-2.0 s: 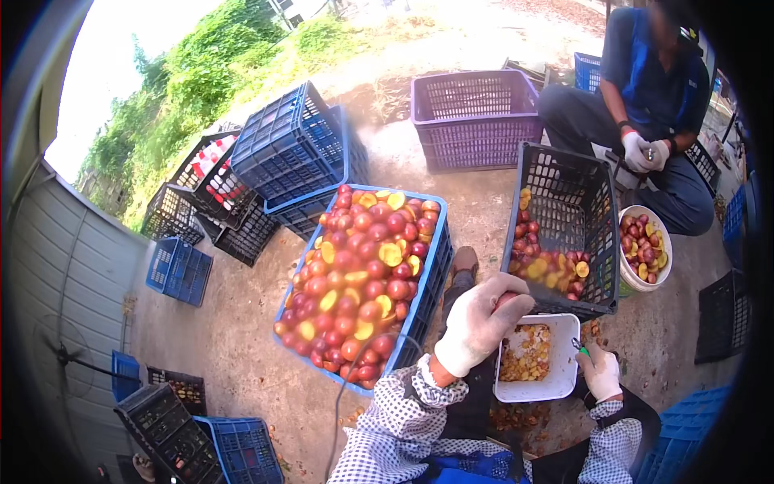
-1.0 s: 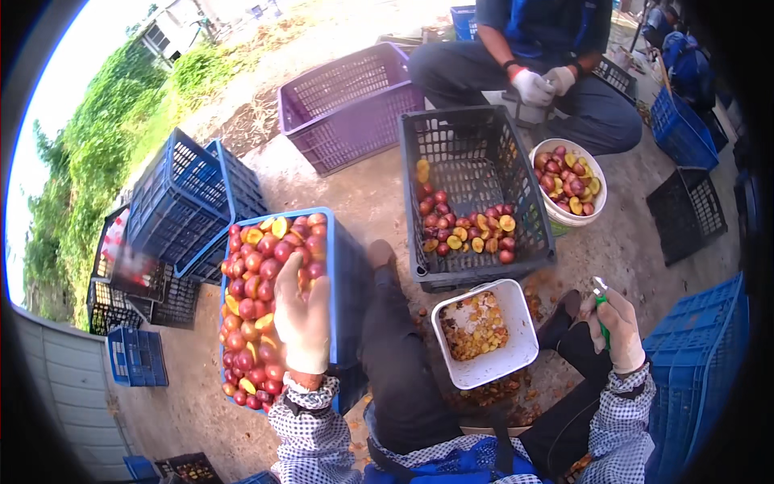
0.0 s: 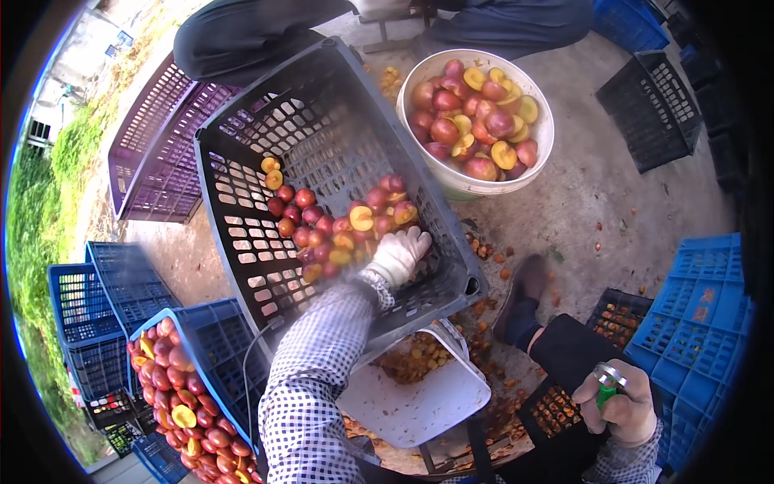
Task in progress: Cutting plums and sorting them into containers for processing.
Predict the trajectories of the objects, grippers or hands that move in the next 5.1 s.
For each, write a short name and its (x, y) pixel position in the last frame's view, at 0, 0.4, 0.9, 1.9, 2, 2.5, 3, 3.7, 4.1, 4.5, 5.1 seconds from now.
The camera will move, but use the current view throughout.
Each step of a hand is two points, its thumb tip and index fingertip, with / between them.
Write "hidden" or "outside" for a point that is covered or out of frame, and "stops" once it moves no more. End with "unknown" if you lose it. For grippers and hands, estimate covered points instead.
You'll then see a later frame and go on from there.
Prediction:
green-handled pitting tool: (606, 388) (562, 406) (495, 428) (445, 409) (464, 430) (476, 371) (476, 335) (466, 356) (523, 396) (633, 388) (609, 392)
red plum half: hidden (359, 238) (441, 394) (426, 388) (440, 411) (290, 474) (207, 483) hidden hidden hidden hidden
left hand: (430, 257)/(420, 249) (357, 201)/(374, 214) (396, 370)/(476, 357) (405, 362)/(440, 372) (432, 399)/(454, 391) (395, 399)/(394, 377) outside/(198, 469) (212, 444)/(182, 445) (219, 421)/(179, 392) (375, 272)/(373, 250) (382, 271)/(377, 249)
right hand: (604, 408)/(586, 389) (568, 423)/(538, 417) (485, 450)/(501, 420) (431, 422)/(455, 407) (448, 423)/(440, 428) (476, 384)/(483, 373) (477, 346)/(484, 333) (465, 369)/(479, 354) (523, 413)/(519, 402) (630, 405)/(613, 389) (598, 420)/(586, 400)

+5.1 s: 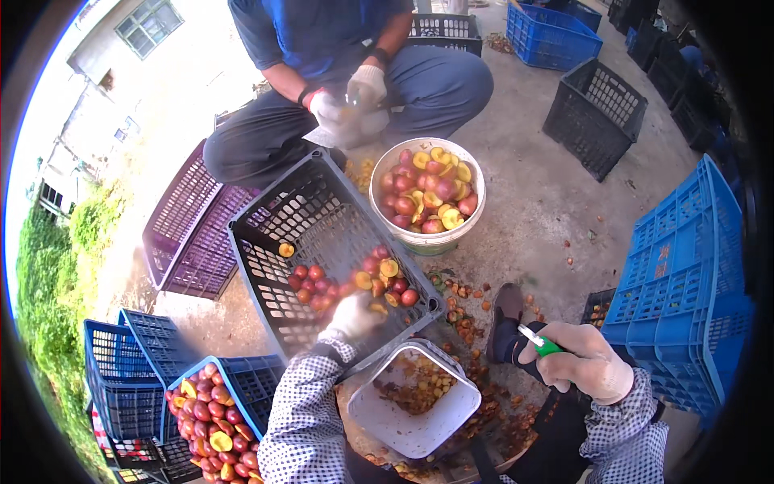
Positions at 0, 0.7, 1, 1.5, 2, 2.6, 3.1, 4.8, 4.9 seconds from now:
green-handled pitting tool: (544, 346) (452, 355) (425, 380) (420, 387) (430, 419) (438, 383) (452, 359) (463, 369) (464, 370)
red plum half: (377, 310) (424, 376) (387, 376) (400, 379) (402, 399) (302, 430) outside hidden hidden
left hand: (382, 318)/(378, 303) (392, 357)/(438, 347) (356, 356)/(404, 346) (379, 360)/(411, 354) (390, 379)/(410, 376) (266, 424)/(293, 396) outside outside outside
right hand: (541, 369)/(529, 358) (445, 377)/(449, 350) (428, 396)/(435, 373) (414, 403)/(435, 388) (423, 406)/(420, 425) (442, 393)/(455, 382) (454, 369)/(462, 358) (467, 378)/(469, 362) (467, 379)/(470, 364)

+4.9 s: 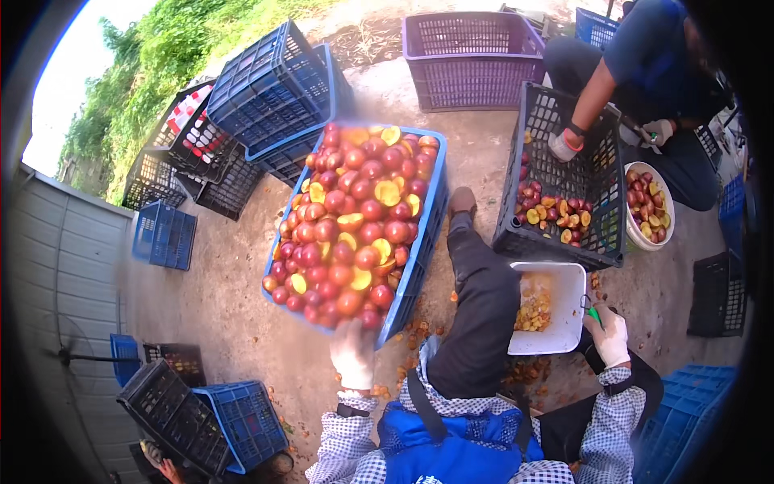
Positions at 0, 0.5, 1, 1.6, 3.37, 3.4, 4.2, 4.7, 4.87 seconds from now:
green-handled pitting tool: (593, 312) (678, 336) (679, 342) (667, 304) (583, 315) (587, 308) (586, 310) (690, 334) (685, 348)
red plum half: hidden hidden hidden (657, 144) (602, 258) (603, 253) hidden hidden hidden
left hand: (368, 336)/(360, 320) (539, 216)/(548, 202) (516, 253)/(520, 240) (660, 134)/(657, 126) (591, 223)/(596, 246) (601, 228)/(604, 243) (366, 193)/(339, 176) (549, 214)/(547, 202) (530, 230)/(527, 217)
right hand: (591, 319)/(597, 312) (671, 340)/(661, 335) (678, 346)/(668, 342) (668, 312)/(656, 297) (569, 326)/(575, 325) (581, 319)/(587, 320) (583, 318)/(591, 316) (698, 338)/(677, 332) (691, 352)/(676, 343)

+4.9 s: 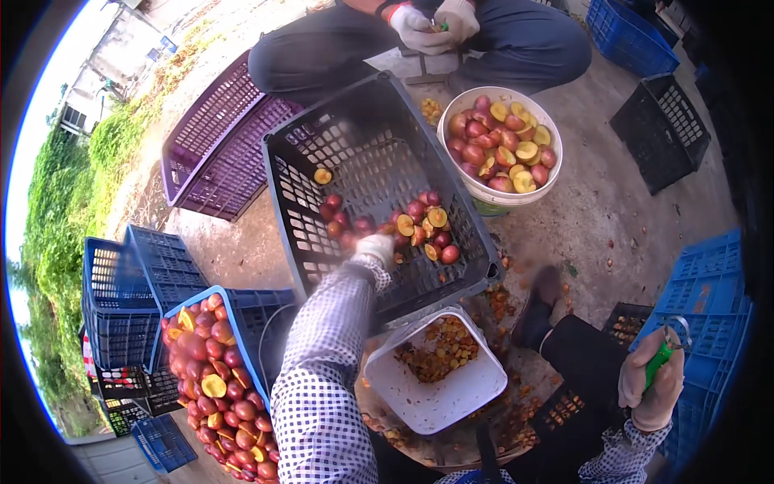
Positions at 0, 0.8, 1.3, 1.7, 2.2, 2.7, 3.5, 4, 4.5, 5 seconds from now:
green-handled pitting tool: (662, 355) (604, 341) (555, 348) (581, 354) (586, 370) (569, 367) (513, 355) (489, 353) (503, 377) (492, 360)
red plum half: hidden (283, 230) (167, 329) hidden hidden hidden hidden hidden hidden hidden
red plum half: hidden hidden hidden hidden hidden (414, 212) (500, 342) (479, 345) (479, 351) (472, 344)
left hand: (400, 260)/(389, 247) (281, 237)/(293, 218) (172, 322)/(179, 319) (213, 250)/(218, 244) (376, 278)/(376, 273) (407, 202)/(423, 202) (486, 321)/(523, 314) (472, 312)/(489, 325) (475, 314)/(494, 324) (465, 305)/(479, 324)
right hand: (674, 366)/(646, 345) (606, 356)/(589, 345) (555, 364)/(551, 355) (575, 372)/(566, 359) (577, 387)/(569, 371) (561, 392)/(559, 373) (505, 371)/(527, 362) (482, 368)/(505, 361) (497, 367)/(478, 387) (490, 377)/(483, 368)

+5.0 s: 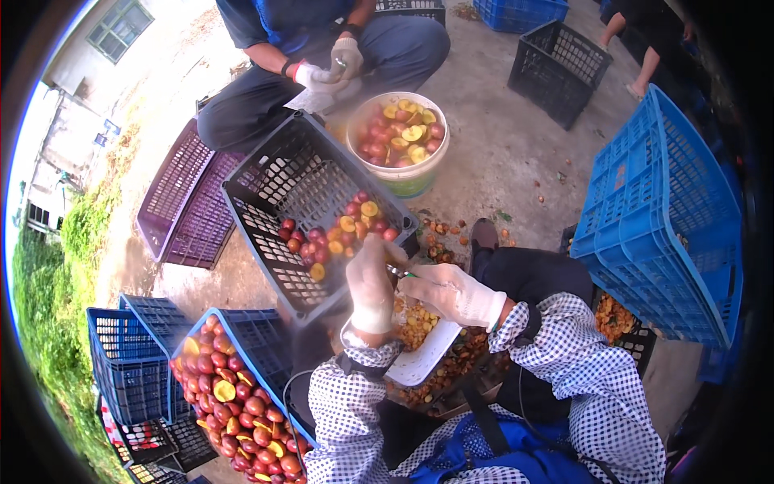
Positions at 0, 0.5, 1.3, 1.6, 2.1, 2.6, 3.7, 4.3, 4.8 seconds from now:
green-handled pitting tool: (408, 276) (426, 304) (424, 292) (432, 281) (452, 256) (507, 257) (422, 261) (422, 255) (409, 274)
red plum half: (393, 273) (398, 280) (220, 366) hidden hidden hidden hidden hidden hidden
left hand: (372, 243)/(395, 259) (375, 242)/(403, 263) (220, 350)/(222, 356) (200, 397)/(203, 405) (169, 354)/(168, 348) (327, 250)/(319, 244) (377, 237)/(408, 223) (360, 242)/(396, 237) (379, 250)/(399, 255)
right hand: (407, 286)/(408, 289) (409, 283)/(417, 318) (423, 303)/(435, 293) (432, 292)/(444, 282) (452, 266)/(449, 273) (497, 268)/(493, 267) (418, 276)/(425, 266) (419, 269)/(427, 253) (404, 290)/(424, 282)

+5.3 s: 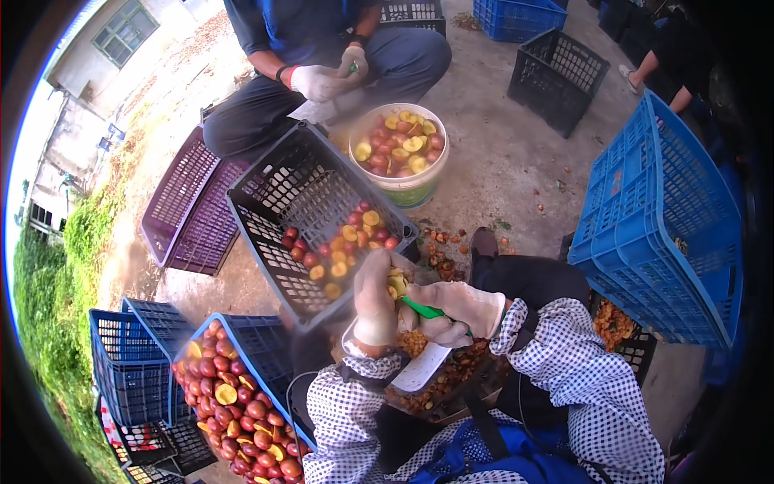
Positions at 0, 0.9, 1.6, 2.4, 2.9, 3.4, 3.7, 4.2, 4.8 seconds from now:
green-handled pitting tool: (420, 307) (437, 262) (433, 276) (484, 269) (480, 270) (441, 260) (428, 220) (421, 221) (403, 258)
red plum half: hidden hidden hidden hidden hidden (419, 257) (418, 256) (360, 260) (351, 259)
left hand: (388, 260)/(401, 275) (425, 270)/(410, 233) (183, 369)/(184, 368) (346, 268)/(336, 266) (339, 253)/(339, 254) (421, 242)/(437, 222) (394, 243)/(418, 232) (345, 243)/(367, 241) (315, 244)/(360, 239)
right hand: (408, 290)/(410, 324) (428, 274)/(429, 266) (434, 288)/(435, 283) (478, 281)/(467, 273) (471, 288)/(461, 278) (433, 266)/(430, 233) (407, 241)/(412, 226) (421, 222)/(414, 227) (404, 269)/(406, 267)

